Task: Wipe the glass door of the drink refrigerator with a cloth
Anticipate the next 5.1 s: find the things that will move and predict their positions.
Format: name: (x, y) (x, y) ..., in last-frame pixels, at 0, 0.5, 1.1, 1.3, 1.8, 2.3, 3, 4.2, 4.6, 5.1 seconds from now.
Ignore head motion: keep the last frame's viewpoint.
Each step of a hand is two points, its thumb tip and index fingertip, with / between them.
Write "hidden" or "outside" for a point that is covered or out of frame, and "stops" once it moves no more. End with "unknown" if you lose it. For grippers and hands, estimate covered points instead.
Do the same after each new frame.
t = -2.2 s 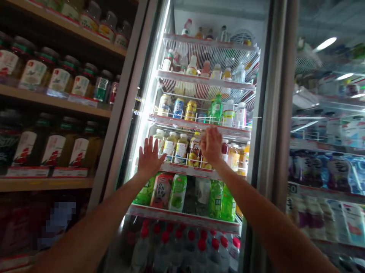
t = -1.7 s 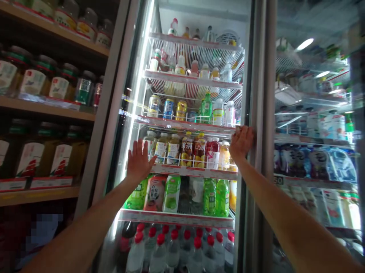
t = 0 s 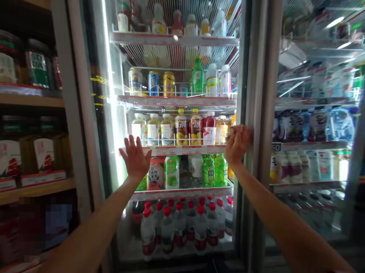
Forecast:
small pale cloth: (234, 135) (232, 139) (219, 142) (198, 152) (197, 155) (193, 158) (216, 152) (228, 157) (232, 164) (210, 166)
left hand: (151, 150)/(138, 137) (155, 153)/(142, 140) (162, 159)/(151, 146) (162, 159)/(151, 146) (162, 160)/(151, 148) (164, 164)/(153, 151) (165, 168)/(155, 154) (170, 177)/(160, 163) (171, 180)/(161, 164) (172, 187)/(163, 171)
right hand: (228, 137)/(232, 127) (223, 141)/(226, 129) (213, 147)/(215, 135) (198, 154)/(195, 143) (196, 159)/(194, 149) (190, 163)/(187, 152) (207, 157)/(207, 146) (219, 161)/(221, 150) (222, 166)/(223, 154) (204, 172)/(203, 161)

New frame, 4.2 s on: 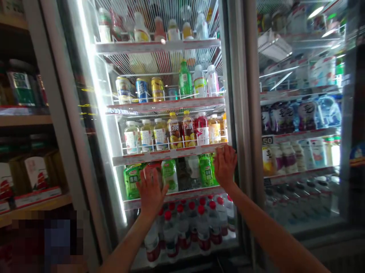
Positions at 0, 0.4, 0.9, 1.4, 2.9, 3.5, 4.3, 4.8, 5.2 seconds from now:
small pale cloth: (222, 155) (226, 162) (205, 166) (202, 172) (198, 193) (222, 157) (182, 176) (175, 186) (167, 175)
left hand: (167, 182)/(156, 169) (169, 184)/(157, 170) (170, 190)/(160, 176) (169, 192)/(161, 177) (170, 196)/(163, 181) (163, 198)/(163, 182) (157, 188)/(153, 171) (141, 194)/(142, 179) (133, 196)/(131, 180)
right hand: (213, 160)/(214, 149) (216, 165)/(217, 153) (200, 172)/(197, 162) (199, 179)/(195, 169) (199, 200)/(190, 194) (217, 161)/(215, 150) (184, 181)/(175, 175) (176, 191)/(167, 187) (168, 184)/(158, 179)

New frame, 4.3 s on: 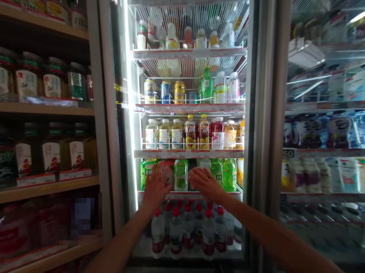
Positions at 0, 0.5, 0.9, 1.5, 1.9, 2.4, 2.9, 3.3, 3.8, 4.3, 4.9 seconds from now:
small pale cloth: (195, 177) (187, 185) (181, 173) (171, 180) (168, 178) (149, 177) (126, 183) (139, 193) (165, 170) (185, 163) (200, 167)
left hand: (170, 183)/(168, 167) (156, 187)/(158, 173) (148, 188)/(148, 172) (145, 183)/(144, 168) (141, 185)/(141, 170) (122, 193)/(121, 178) (98, 196)/(96, 180) (107, 191)/(110, 174) (131, 188)/(137, 172) (159, 183)/(161, 168) (173, 187)/(170, 170)
right hand: (197, 181)/(189, 175) (188, 190)/(180, 185) (181, 182)/(173, 176) (173, 187)/(164, 182) (168, 182)/(159, 177) (148, 182)/(140, 178) (124, 189)/(118, 185) (138, 199)/(130, 196) (165, 180)/(156, 174) (183, 174)/(176, 166) (198, 177)/(193, 168)

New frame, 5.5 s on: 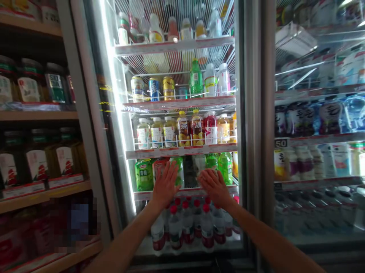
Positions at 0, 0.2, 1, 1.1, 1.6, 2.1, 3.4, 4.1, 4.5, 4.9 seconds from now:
small pale cloth: (205, 178) (209, 156) (235, 165) (237, 149) (235, 133) (216, 129) (199, 102) (147, 132) (128, 134) (108, 142)
left hand: (181, 183)/(179, 166) (187, 182)/(185, 164) (189, 183)/(187, 164) (188, 181)/(186, 163) (173, 161)/(167, 144) (171, 160)/(166, 145) (157, 155)/(152, 140) (132, 171)/(128, 158) (109, 179)/(105, 165) (92, 181)/(87, 167)
right hand: (202, 181)/(197, 173) (206, 164)/(202, 156) (230, 167)/(229, 156) (232, 154)/(233, 142) (229, 138)/(232, 126) (211, 136)/(210, 124) (191, 111)/(189, 99) (148, 135)/(138, 130) (130, 139)/(120, 135) (111, 149)/(102, 147)

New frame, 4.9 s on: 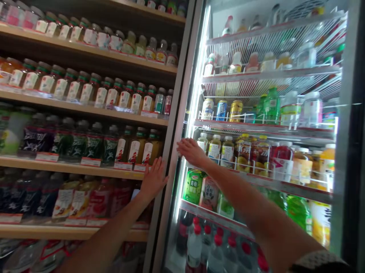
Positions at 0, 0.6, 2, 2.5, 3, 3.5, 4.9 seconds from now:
small pale cloth: (184, 147) (220, 163) (311, 208) (329, 215) (282, 202) (249, 210) (209, 191)
left hand: (167, 175)/(165, 162) (192, 178)/(190, 163) (248, 225)/(248, 202) (250, 240)/(249, 216) (233, 231)/(231, 208) (223, 226)/(223, 205) (179, 206)/(180, 188)
right hand: (184, 154)/(178, 150) (222, 169)/(212, 163) (302, 219)/(294, 203) (312, 224)/(310, 208) (275, 214)/(268, 200) (249, 218)/(239, 206) (209, 200)/(201, 193)

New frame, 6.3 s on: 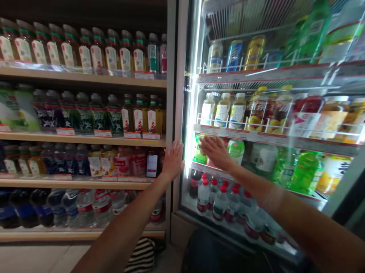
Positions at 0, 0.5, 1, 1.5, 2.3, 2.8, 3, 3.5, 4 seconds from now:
small pale cloth: (208, 146) (241, 155) (258, 148) (214, 133) (242, 135) (222, 126) (254, 140) (250, 137) (245, 132)
left hand: (182, 160)/(183, 145) (209, 161)/(212, 145) (262, 155)/(255, 139) (222, 135)/(216, 125) (247, 140)/(247, 130) (232, 129)/(228, 118) (252, 145)/(258, 134) (251, 144)/(255, 133) (246, 134)/(247, 122)
right hand: (207, 157)/(199, 151) (239, 162)/(231, 154) (260, 162)/(264, 145) (296, 155)/(301, 138) (295, 154)/(294, 140) stops

